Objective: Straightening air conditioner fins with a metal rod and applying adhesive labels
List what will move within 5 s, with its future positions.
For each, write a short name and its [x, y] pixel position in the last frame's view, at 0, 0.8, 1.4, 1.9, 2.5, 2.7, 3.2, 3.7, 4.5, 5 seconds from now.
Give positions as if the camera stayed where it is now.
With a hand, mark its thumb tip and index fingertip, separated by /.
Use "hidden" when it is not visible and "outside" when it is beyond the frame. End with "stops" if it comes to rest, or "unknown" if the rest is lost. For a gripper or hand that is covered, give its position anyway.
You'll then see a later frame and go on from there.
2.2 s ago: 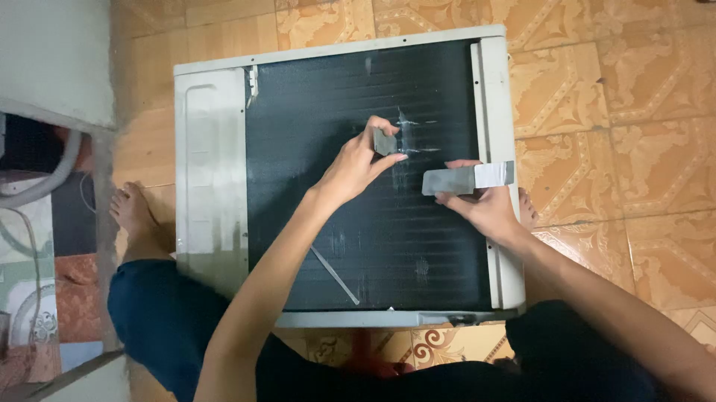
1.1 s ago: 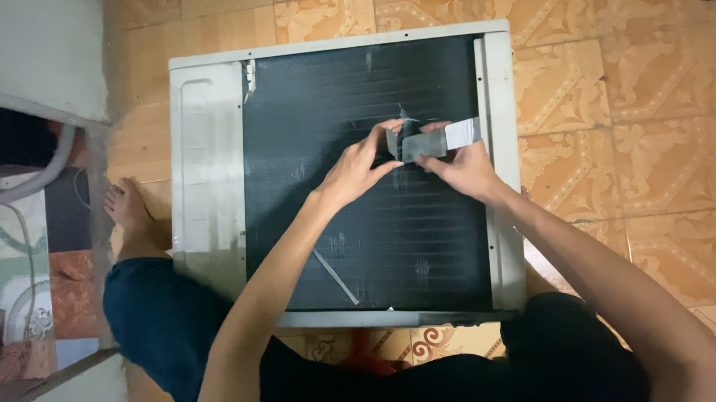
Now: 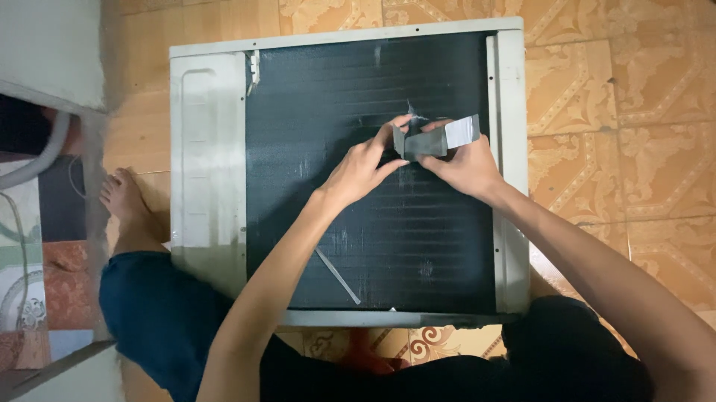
long metal strip with white label: [443, 137] [443, 137] [460, 136] [459, 139] [457, 139] [455, 140] [456, 141] [450, 142] [442, 139] [448, 140]
right hand: [420, 161]/[426, 132] [424, 152]/[423, 133] [437, 144]/[440, 126] [435, 146]/[441, 128] [431, 149]/[437, 129] [430, 150]/[438, 129] [431, 150]/[438, 129] [426, 153]/[432, 130] [429, 155]/[423, 135] [425, 152]/[424, 133]

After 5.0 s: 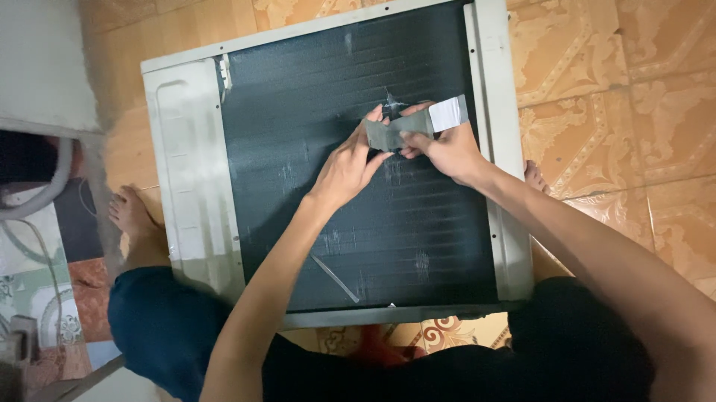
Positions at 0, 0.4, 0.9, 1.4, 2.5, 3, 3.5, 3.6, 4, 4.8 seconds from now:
long metal strip with white label: [428, 121] [432, 118] [446, 113] [428, 118] [398, 112] [403, 110] [433, 136] [431, 136] [429, 137] [414, 132]
right hand: [405, 136]/[403, 115] [409, 134]/[407, 114] [421, 125]/[422, 103] [402, 128]/[410, 105] [388, 125]/[395, 122] [394, 126]/[396, 115] [414, 151]/[412, 134] [413, 152]/[413, 133] [411, 153]/[412, 136] [402, 145]/[402, 130]

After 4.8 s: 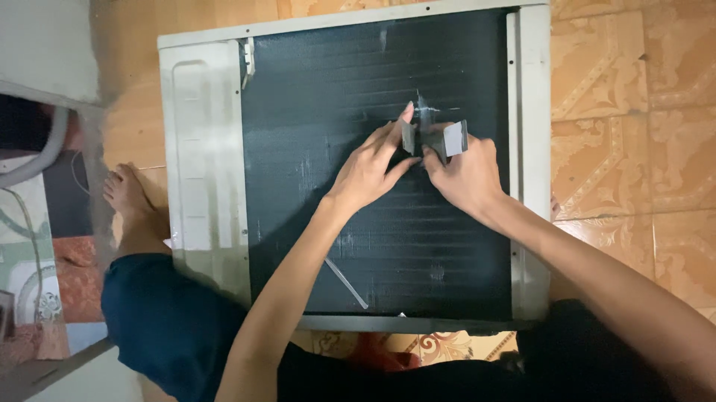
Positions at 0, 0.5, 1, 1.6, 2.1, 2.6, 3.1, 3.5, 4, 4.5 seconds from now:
long metal strip with white label: [443, 138] [447, 141] [455, 135] [461, 135] [465, 136] [458, 138] [452, 138] [456, 136] [473, 137] [472, 138]
right hand: [429, 150]/[431, 135] [428, 147]/[425, 131] [433, 144]/[430, 126] [440, 140]/[436, 122] [439, 144]/[438, 126] [435, 144]/[433, 128] [432, 143]/[429, 131] [436, 142]/[431, 126] [447, 137]/[446, 122] [447, 137]/[448, 123]

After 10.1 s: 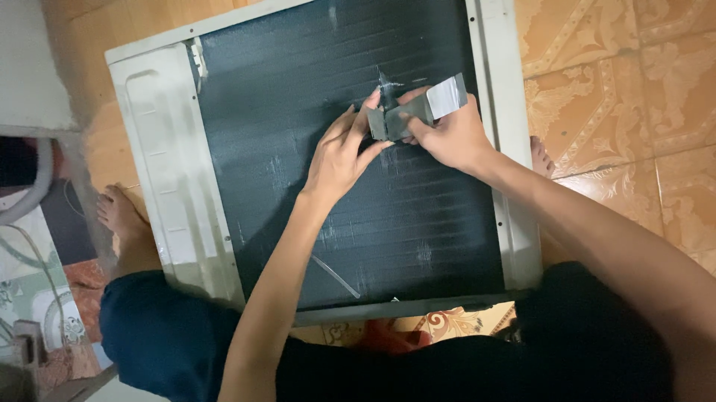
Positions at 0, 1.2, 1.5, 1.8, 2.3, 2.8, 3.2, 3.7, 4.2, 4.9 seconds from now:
long metal strip with white label: [426, 107] [429, 109] [431, 111] [429, 109] [424, 111] [429, 110] [429, 109] [429, 111] [426, 113] [450, 106]
left hand: [391, 139]/[375, 92] [391, 140]/[374, 92] [393, 138]/[372, 87] [392, 139]/[374, 92] [390, 141]/[372, 92] [392, 139]/[375, 93] [391, 139]/[374, 92] [391, 139]/[374, 93] [390, 139]/[374, 92] [391, 154]/[374, 111]
right hand: [409, 119]/[401, 103] [407, 118]/[401, 102] [408, 118]/[402, 102] [411, 117]/[403, 102] [406, 121]/[398, 106] [406, 121]/[399, 104] [405, 119]/[398, 102] [408, 121]/[401, 106] [406, 121]/[400, 107] [421, 112]/[418, 95]

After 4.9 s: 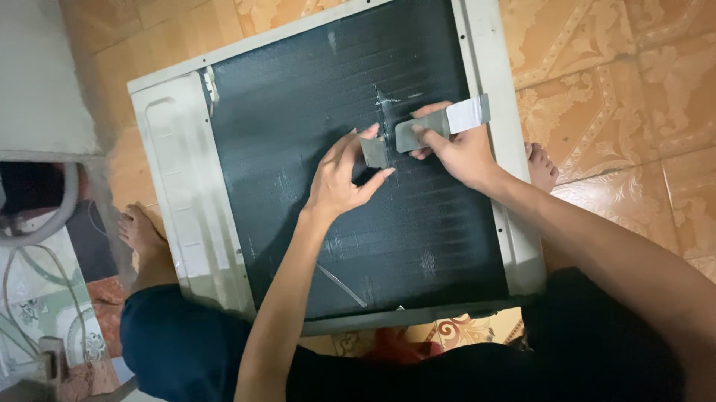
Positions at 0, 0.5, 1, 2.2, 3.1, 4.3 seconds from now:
long metal strip with white label: [444, 123] [442, 133] [430, 149] [411, 139] [456, 132] [424, 132]
right hand: [417, 130]/[414, 114] [415, 140]/[413, 123] [404, 154]/[406, 138] [403, 152]/[390, 143] [428, 137]/[428, 121] [410, 145]/[399, 122]

